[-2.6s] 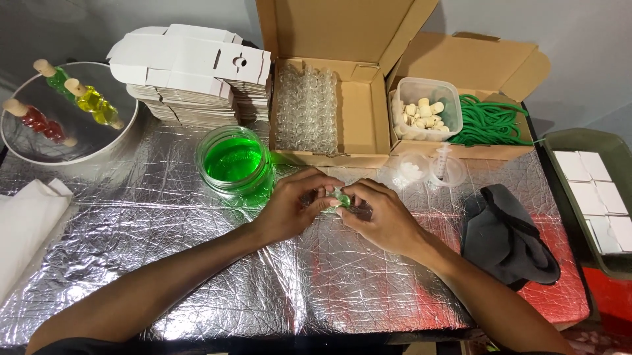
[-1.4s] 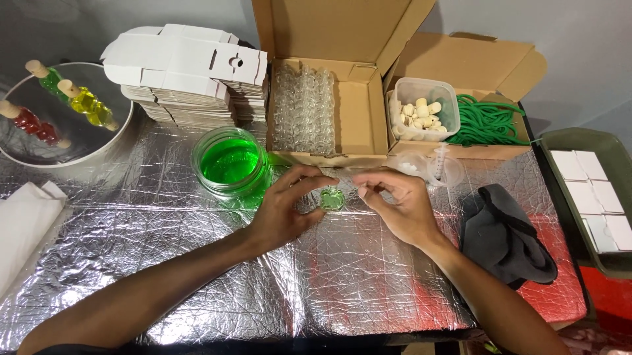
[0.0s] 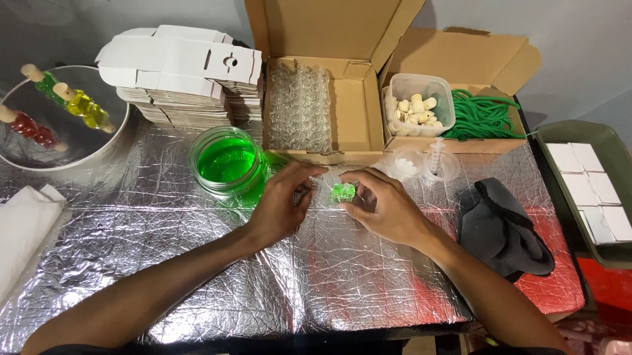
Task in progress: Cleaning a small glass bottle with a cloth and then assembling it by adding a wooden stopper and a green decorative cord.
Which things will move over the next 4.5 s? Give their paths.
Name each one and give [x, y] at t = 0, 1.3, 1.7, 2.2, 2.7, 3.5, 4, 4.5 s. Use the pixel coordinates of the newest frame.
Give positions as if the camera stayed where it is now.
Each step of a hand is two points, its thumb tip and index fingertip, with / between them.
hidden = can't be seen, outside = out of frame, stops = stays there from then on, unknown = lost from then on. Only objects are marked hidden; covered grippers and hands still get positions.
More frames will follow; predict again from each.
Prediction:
left hand: [310, 193]/[325, 171] [325, 196]/[330, 194] [323, 190]/[329, 184] [326, 194]/[330, 182] [325, 194]/[329, 182] [322, 194]/[328, 188] [320, 195]/[326, 192] [325, 208]/[330, 183]
right hand: [349, 209]/[341, 182] [465, 122]/[463, 118] [467, 123]/[471, 117] [528, 104]/[528, 104] [541, 103]/[529, 106] unknown

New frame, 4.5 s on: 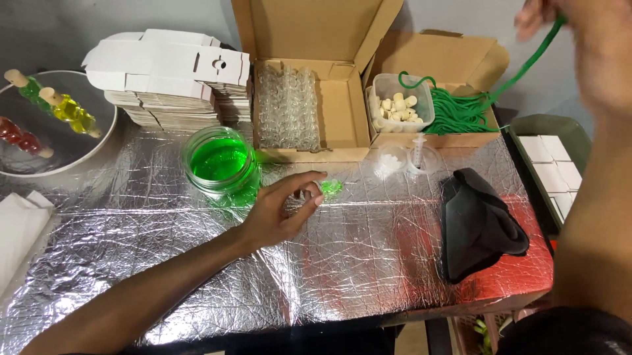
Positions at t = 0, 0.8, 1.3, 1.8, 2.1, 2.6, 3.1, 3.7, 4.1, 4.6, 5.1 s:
green cord: hidden [379, 246] [400, 238] [395, 233] stops
wooden stopper: hidden hidden hidden hidden hidden hidden [411, 116] [324, 224] [318, 212] stops
left hand: [320, 200]/[324, 176] [327, 232]/[336, 218] [320, 301]/[326, 275] [329, 245]/[319, 237] [329, 244]/[317, 239] [328, 243]/[320, 237] [324, 221]/[324, 211] [325, 236]/[332, 220] [325, 227]/[324, 211] [324, 222]/[321, 209] [325, 221]/[322, 208]

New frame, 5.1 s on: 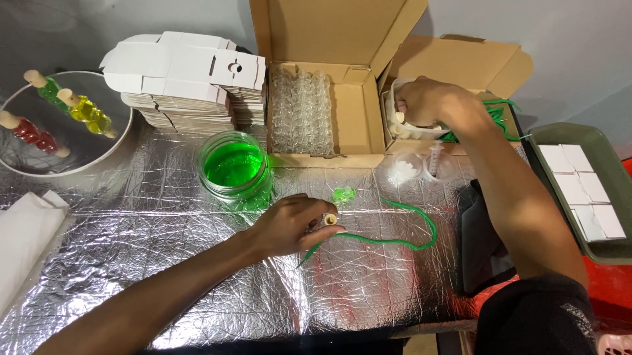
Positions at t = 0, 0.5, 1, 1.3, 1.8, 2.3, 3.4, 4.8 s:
wooden stopper: hidden hidden hidden hidden [407, 112] [412, 104] [375, 193] [360, 231]
left hand: [338, 230]/[335, 216] [338, 229]/[337, 216] [339, 231]/[337, 219] [338, 230]/[338, 219] [338, 231]/[337, 219] [338, 229]/[338, 217] [339, 226]/[338, 213] [340, 238]/[345, 228]
right hand: [413, 112]/[412, 117] [421, 112]/[409, 119] [417, 130]/[410, 126] [417, 127]/[416, 129] [412, 123]/[419, 124] [420, 112]/[411, 105] [378, 205]/[362, 195] [364, 246]/[356, 228]

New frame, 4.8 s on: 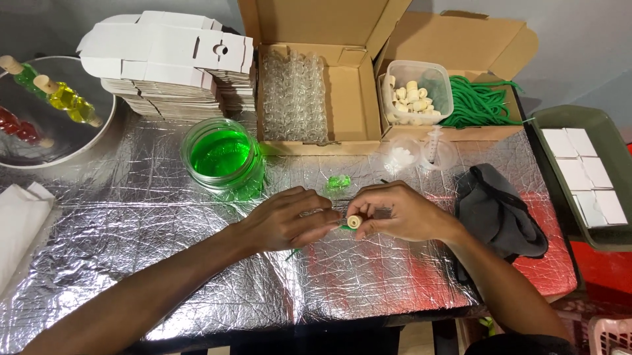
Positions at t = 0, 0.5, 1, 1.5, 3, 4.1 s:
wooden stopper: [354, 222] [344, 218] [339, 218] [343, 218] [338, 218] [331, 221]
right hand: [357, 238]/[349, 219] [344, 235]/[344, 216] [339, 232]/[339, 213] [337, 233]/[339, 212] [336, 227]/[343, 215] [331, 228]/[337, 221]

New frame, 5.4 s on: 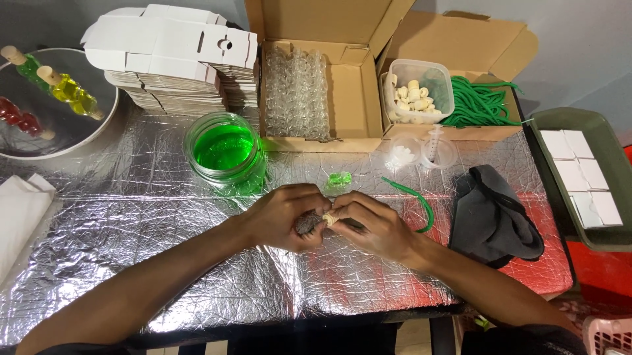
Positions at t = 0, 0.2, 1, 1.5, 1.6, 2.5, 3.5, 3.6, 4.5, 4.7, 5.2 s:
left hand: [323, 227]/[323, 217] [322, 225]/[326, 215] [331, 227]/[337, 190] [325, 210]/[337, 199] [325, 211]/[338, 203] [319, 213]/[336, 214] [325, 225]/[335, 221] [328, 227]/[336, 220] [329, 213]/[334, 214] stops
right hand: [332, 226]/[337, 220] [335, 225]/[338, 218] [337, 221]/[336, 205] [336, 219]/[337, 208] [338, 219]/[338, 211] [339, 223]/[339, 218] [341, 230]/[342, 228] [342, 228]/[344, 228] [342, 222]/[338, 209] [337, 221]/[339, 216] [340, 215]/[339, 225]

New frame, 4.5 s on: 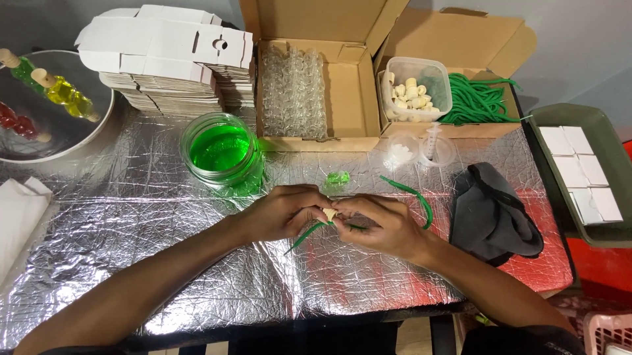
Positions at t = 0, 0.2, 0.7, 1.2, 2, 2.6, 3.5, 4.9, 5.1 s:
wooden stopper: [330, 213] [329, 213] [329, 214] [328, 209] [332, 234] [333, 233] [325, 223] [330, 240] [327, 225]
left hand: [327, 213]/[332, 213] [329, 213]/[331, 215] [330, 212]/[332, 216] [327, 208]/[334, 204] [324, 241]/[336, 241] [326, 234]/[339, 239] [321, 219]/[331, 232] [307, 242]/[319, 254] [327, 213]/[323, 239]
right hand: [341, 222]/[336, 208] [335, 221]/[337, 216] [338, 215]/[337, 224] [333, 219]/[330, 209] [339, 232]/[332, 236] [335, 256]/[331, 223] [334, 231]/[327, 228] [338, 227]/[328, 228] [335, 236]/[331, 224]

